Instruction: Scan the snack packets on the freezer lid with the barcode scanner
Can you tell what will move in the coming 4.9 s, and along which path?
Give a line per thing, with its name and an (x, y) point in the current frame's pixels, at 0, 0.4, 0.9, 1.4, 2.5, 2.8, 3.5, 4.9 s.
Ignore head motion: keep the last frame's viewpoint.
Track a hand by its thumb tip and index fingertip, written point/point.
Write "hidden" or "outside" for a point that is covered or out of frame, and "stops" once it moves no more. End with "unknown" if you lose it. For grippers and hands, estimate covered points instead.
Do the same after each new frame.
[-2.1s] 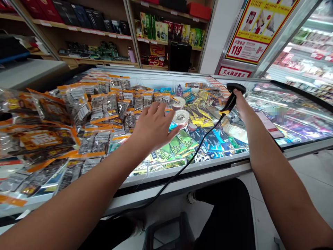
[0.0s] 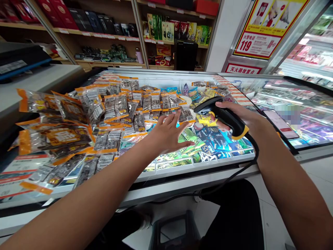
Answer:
black and yellow barcode scanner: (223, 113) (258, 111) (243, 121) (210, 106) (226, 94) (222, 89) (216, 107) hidden
orange-edged clear snack packet: (186, 117) (178, 106) hidden hidden hidden hidden hidden hidden
orange-edged clear snack packet: hidden hidden hidden (192, 117) (179, 112) (170, 102) hidden hidden
orange-edged clear snack packet: hidden hidden hidden hidden hidden hidden (200, 125) (173, 103)
left hand: (194, 144)/(189, 121) (190, 136)/(183, 115) (198, 148)/(203, 128) (194, 144)/(196, 125) (194, 138)/(191, 117) (187, 128)/(177, 111) (201, 149)/(206, 127) (193, 130)/(185, 113)
right hand: (217, 102)/(212, 116) (259, 99)/(251, 111) (243, 108)/(239, 117) (206, 92)/(201, 106) (224, 82)/(218, 92) (221, 81)/(218, 89) (215, 100)/(208, 108) unknown

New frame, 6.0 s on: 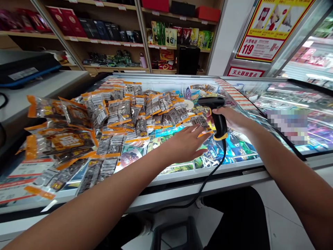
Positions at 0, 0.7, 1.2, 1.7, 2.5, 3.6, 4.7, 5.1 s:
black and yellow barcode scanner: (217, 117) (226, 119) hidden hidden (223, 110) (235, 136) (245, 99) (257, 98)
orange-edged clear snack packet: (199, 123) (199, 123) (169, 107) (167, 106) hidden hidden hidden hidden
orange-edged clear snack packet: hidden hidden hidden hidden (199, 118) (190, 117) hidden hidden
orange-edged clear snack packet: hidden hidden hidden hidden hidden hidden (200, 87) (224, 101)
left hand: (207, 151)/(211, 135) (204, 149)/(208, 136) (194, 133)/(184, 116) (190, 131)/(190, 115) (195, 140)/(200, 130) (199, 139)/(197, 125) (206, 93)/(200, 83) (216, 115)/(217, 104)
right hand: (211, 111)/(209, 117) (218, 111)/(217, 117) unknown

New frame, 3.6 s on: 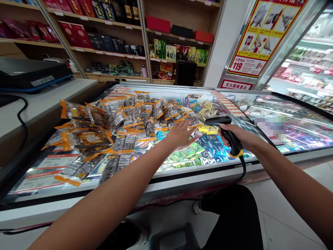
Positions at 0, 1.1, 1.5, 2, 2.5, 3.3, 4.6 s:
black and yellow barcode scanner: (227, 133) (234, 107) (242, 107) (242, 125) (244, 136) (218, 131) hidden
orange-edged clear snack packet: hidden (196, 99) (215, 110) (209, 131) (207, 135) (175, 131) (173, 136)
left hand: (199, 139)/(197, 128) (203, 102)/(198, 94) (213, 120)/(213, 111) (213, 149)/(212, 135) (211, 156)/(212, 142) (190, 150)/(185, 143) (47, 109)/(92, 170)
right hand: (220, 125)/(221, 136) (236, 102)/(231, 106) (243, 99)/(235, 106) (236, 117)/(233, 123) (232, 126)/(234, 136) (214, 140)/(221, 133) (260, 98)/(236, 135)

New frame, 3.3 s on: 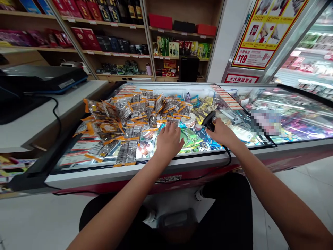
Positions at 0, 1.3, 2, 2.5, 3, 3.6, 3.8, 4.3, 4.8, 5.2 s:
black and yellow barcode scanner: (210, 122) hidden (205, 134) (209, 127) (175, 109) (165, 115) (167, 118) (168, 118) (154, 106) (156, 108)
orange-edged clear snack packet: (173, 123) (171, 127) (171, 127) (171, 127) (171, 127) (171, 127) (171, 127) (171, 127) (171, 127) (171, 129)
orange-edged clear snack packet: hidden hidden hidden hidden hidden (191, 107) (193, 104) (194, 103) (198, 104) hidden
left hand: (184, 138)/(181, 132) (85, 102)/(112, 140) (170, 125)/(182, 137) (220, 131)/(207, 133) (177, 103)/(180, 113) (168, 111)/(170, 118) (172, 115)/(172, 124) (172, 117)/(172, 125) (152, 98)/(162, 106) (155, 101)/(163, 110)
right hand: (206, 129)/(213, 124) (227, 91)/(212, 120) (243, 102)/(234, 115) (248, 121)/(246, 126) (217, 118)/(216, 120) (188, 111)/(193, 106) (192, 104)/(196, 100) (193, 101)/(197, 98) (193, 105)/(197, 100) (172, 122)/(177, 120)

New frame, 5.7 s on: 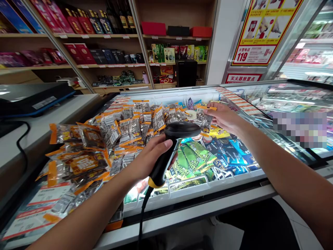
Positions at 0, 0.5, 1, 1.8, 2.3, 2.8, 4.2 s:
black and yellow barcode scanner: (169, 149) (166, 144) (158, 135) (162, 139) (164, 140) (165, 140) (175, 149)
orange-edged clear snack packet: (203, 119) (201, 126) (224, 112) hidden hidden hidden hidden
orange-edged clear snack packet: hidden hidden (181, 126) (181, 128) (191, 112) (190, 112) (193, 108)
left hand: (173, 141)/(172, 149) (166, 137)/(173, 143) (155, 124)/(169, 129) (161, 126)/(170, 137) (164, 129)/(174, 137) (165, 132)/(175, 137) (178, 141)/(182, 149)
right hand: (202, 111)/(207, 110) (201, 115)/(204, 114) (221, 112)/(221, 113) (186, 124)/(187, 122) (195, 118)/(198, 114) (196, 117)/(198, 113) (191, 119)/(194, 107)

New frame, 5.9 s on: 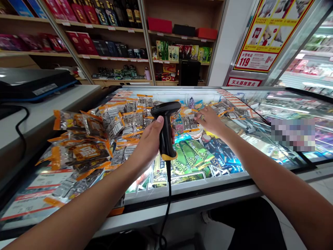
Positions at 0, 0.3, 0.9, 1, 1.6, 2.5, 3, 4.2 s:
black and yellow barcode scanner: (166, 128) (171, 131) (174, 135) (175, 136) (184, 145) (174, 135) (176, 140) (158, 126)
orange-edged clear snack packet: hidden hidden (188, 127) (188, 126) (200, 108) hidden hidden hidden
left hand: (163, 115)/(173, 129) (171, 120)/(178, 132) (176, 127)/(181, 136) (176, 127)/(181, 135) (192, 145)/(189, 149) (177, 125)/(182, 132) (182, 130)/(182, 139) (158, 113)/(162, 124)
right hand: (194, 118)/(196, 117) (194, 118)/(194, 114) (185, 128)/(191, 121) (186, 128)/(189, 120) (198, 110)/(200, 106) (201, 110)/(201, 109) (194, 128)/(195, 105) (200, 114)/(199, 104)

